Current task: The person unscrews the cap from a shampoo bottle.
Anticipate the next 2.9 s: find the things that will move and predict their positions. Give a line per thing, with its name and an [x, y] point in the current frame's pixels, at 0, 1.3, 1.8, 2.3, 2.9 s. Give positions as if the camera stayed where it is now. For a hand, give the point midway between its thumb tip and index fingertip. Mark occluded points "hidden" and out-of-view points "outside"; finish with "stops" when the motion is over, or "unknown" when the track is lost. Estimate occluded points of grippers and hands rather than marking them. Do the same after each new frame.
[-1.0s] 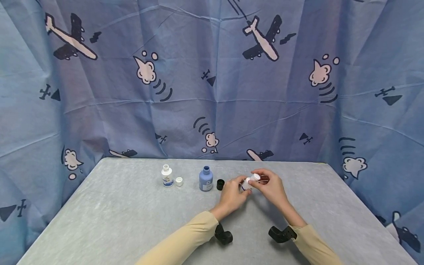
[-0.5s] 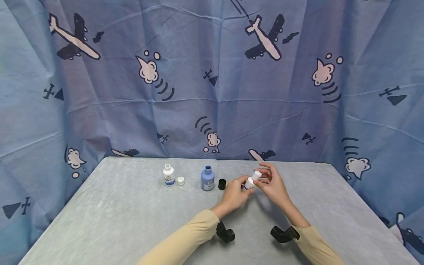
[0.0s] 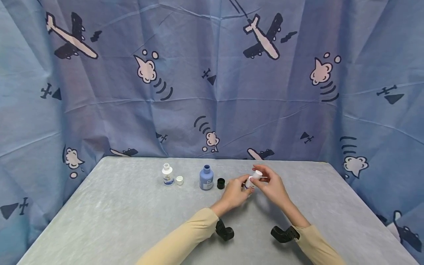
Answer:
white bottle cap: [258, 174] [262, 173] [263, 175] [261, 181] [258, 186]
left hand: [261, 183] [255, 177] [256, 176] [256, 176] [250, 181]
right hand: [259, 171] [266, 172] [269, 174] [265, 181] [264, 185]

